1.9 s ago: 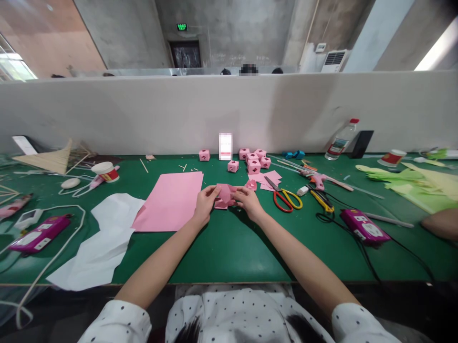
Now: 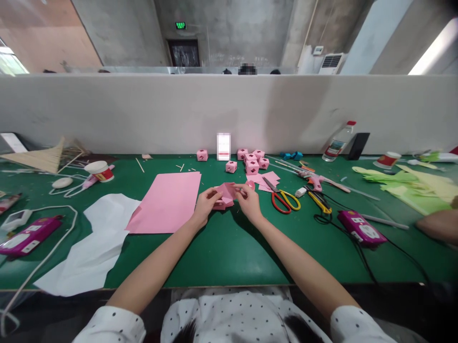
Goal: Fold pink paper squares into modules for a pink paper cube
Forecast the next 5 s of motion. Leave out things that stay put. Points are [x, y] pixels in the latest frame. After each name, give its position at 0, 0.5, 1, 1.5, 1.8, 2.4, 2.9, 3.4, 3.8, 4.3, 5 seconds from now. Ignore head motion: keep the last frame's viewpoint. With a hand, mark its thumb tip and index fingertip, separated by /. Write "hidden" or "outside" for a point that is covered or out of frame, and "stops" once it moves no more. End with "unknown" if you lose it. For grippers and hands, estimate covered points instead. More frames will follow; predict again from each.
left hand: [225, 193]/[221, 194] [227, 195]/[228, 193] [226, 195]/[224, 190] [225, 193]/[224, 194] [223, 192]/[222, 194] [225, 192]/[223, 189] [224, 192]/[220, 184] [222, 194]/[221, 192] stops
right hand: [236, 191]/[231, 188] [230, 194]/[228, 189] [228, 194]/[227, 192] [225, 197]/[225, 199] [224, 197]/[224, 199] [228, 193]/[228, 195] [231, 193]/[231, 181] [229, 194]/[232, 190] [230, 196]/[231, 194] [227, 196]/[224, 194] [229, 194]/[224, 192]

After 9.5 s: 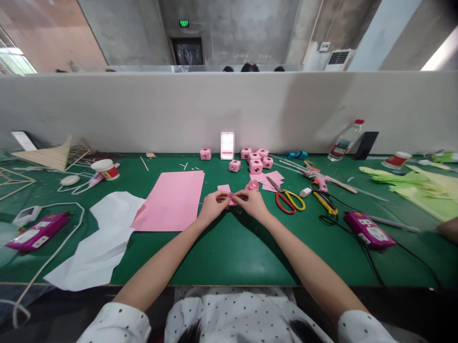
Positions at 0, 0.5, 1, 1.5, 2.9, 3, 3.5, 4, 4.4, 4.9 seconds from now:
left hand: [232, 199]/[231, 197] [232, 200]/[235, 200] [231, 197]/[232, 196] [226, 194]/[224, 199] [229, 197]/[229, 200] [229, 198]/[229, 200] [224, 194]/[224, 192] [227, 195]/[226, 200] stops
right hand: [232, 197]/[232, 199] [234, 202]/[234, 204] [234, 199]/[232, 200] [242, 194]/[242, 197] [234, 197]/[234, 199] [233, 198]/[234, 201] [238, 195]/[238, 198] [239, 195]/[238, 195] [235, 195]/[233, 197] [234, 198]/[234, 200]

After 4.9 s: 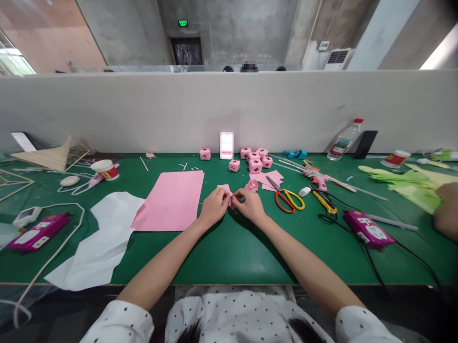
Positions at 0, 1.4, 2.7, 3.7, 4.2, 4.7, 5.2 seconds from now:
left hand: [229, 196]/[228, 199] [220, 194]/[219, 195] [231, 199]/[231, 192] [228, 193]/[228, 186] [230, 196]/[231, 186] [232, 198]/[232, 187] [225, 193]/[228, 186]
right hand: [234, 197]/[234, 200] [242, 192]/[243, 196] [235, 194]/[234, 188] [234, 194]/[235, 186] [235, 194]/[235, 188] [235, 190]/[234, 193] [234, 191]/[233, 194]

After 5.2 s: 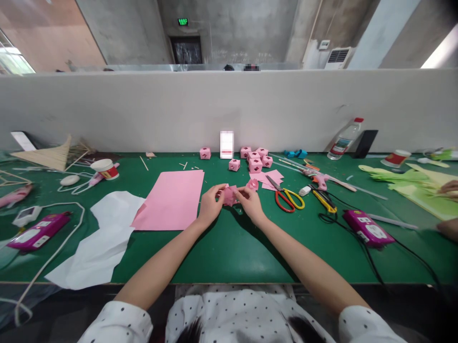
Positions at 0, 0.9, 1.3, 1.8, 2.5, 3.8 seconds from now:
left hand: [225, 192]/[228, 186] [227, 191]/[224, 187] [229, 194]/[228, 196] [231, 196]/[228, 192] [222, 187]/[222, 192] [220, 187]/[219, 194]
right hand: [234, 191]/[233, 193] [233, 194]/[234, 191] [234, 192]/[235, 191] [241, 186]/[242, 189] [236, 189]/[237, 192] [248, 185]/[247, 183]

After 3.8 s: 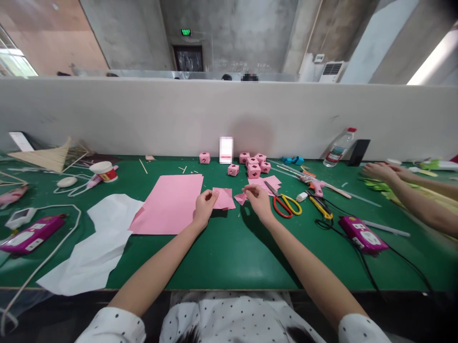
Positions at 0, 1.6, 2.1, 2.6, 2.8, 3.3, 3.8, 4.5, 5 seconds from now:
small creased pink paper square: [223, 197] [222, 202] [223, 199] [215, 172] [216, 171] [214, 175] [214, 176] [214, 175] [221, 181]
left hand: [219, 191]/[218, 198] [218, 194]/[216, 207] [219, 192]/[215, 206] [211, 165]/[212, 172] [213, 165]/[213, 170] [213, 172]/[215, 177] [210, 172]/[212, 177] [211, 171]/[211, 177] [215, 177]/[214, 186]

